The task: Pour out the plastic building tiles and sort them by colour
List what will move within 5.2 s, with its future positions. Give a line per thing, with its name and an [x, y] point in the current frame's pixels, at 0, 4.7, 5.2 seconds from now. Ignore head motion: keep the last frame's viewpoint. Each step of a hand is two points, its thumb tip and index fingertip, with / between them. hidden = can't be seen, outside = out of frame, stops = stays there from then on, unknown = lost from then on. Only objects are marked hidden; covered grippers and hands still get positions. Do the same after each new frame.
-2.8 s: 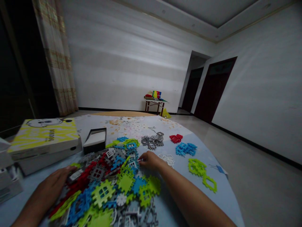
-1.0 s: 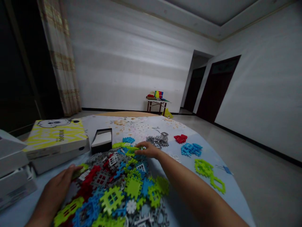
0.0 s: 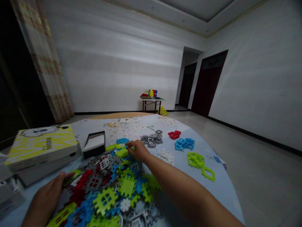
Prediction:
green tile with pale centre: [122, 153] [182, 150] [188, 160]
right hand: [128, 149]/[125, 146] [186, 152]/[180, 146] [183, 152]/[179, 146]

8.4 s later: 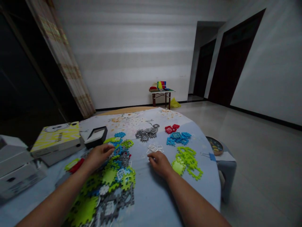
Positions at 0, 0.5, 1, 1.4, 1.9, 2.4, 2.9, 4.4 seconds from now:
blue plastic tile: hidden [121, 149] [137, 139] [169, 134] [155, 133] [174, 136] hidden hidden
left hand: [116, 149]/[116, 150] [122, 153]/[123, 143] [140, 134]/[137, 133] [171, 129]/[167, 128] [156, 129]/[155, 130] [158, 124]/[157, 126] [124, 147]/[124, 145] [131, 169]/[132, 161]
right hand: [151, 159]/[147, 157] [150, 160]/[147, 158] [148, 160]/[144, 158] [150, 161]/[145, 161] [147, 163]/[142, 161] [148, 162]/[143, 160] [147, 162]/[143, 160] [184, 133]/[184, 135]

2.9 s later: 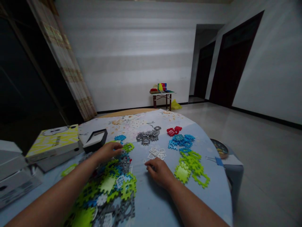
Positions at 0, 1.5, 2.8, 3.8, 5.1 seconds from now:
left hand: [125, 150]/[124, 149] [132, 176]/[133, 166] [118, 168]/[120, 159] [114, 170]/[117, 161] [139, 150]/[140, 150]
right hand: [149, 168]/[145, 165] [188, 136]/[188, 138] [171, 139]/[172, 139] [147, 159]/[145, 159] [149, 164]/[146, 165]

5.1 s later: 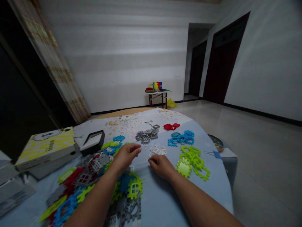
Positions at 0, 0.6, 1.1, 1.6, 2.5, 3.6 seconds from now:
red plastic tile: hidden hidden hidden [133, 154] [135, 153] [167, 128]
left hand: [140, 149]/[140, 149] [132, 159]/[131, 159] [129, 158]/[132, 158] [134, 157]/[136, 148] [136, 158]/[133, 150] [161, 130]/[158, 128]

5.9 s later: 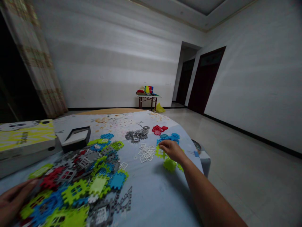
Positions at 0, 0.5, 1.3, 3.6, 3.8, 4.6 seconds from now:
solid blue square tile: [118, 180] [118, 180] [123, 172] [161, 142] stops
grey plastic tile: hidden hidden hidden [114, 159] [120, 150] [134, 137]
right hand: [160, 147]/[158, 147] [149, 154]/[147, 150] [124, 180]/[123, 172] [117, 165]/[116, 162] [126, 153]/[127, 151] [136, 137]/[135, 135]

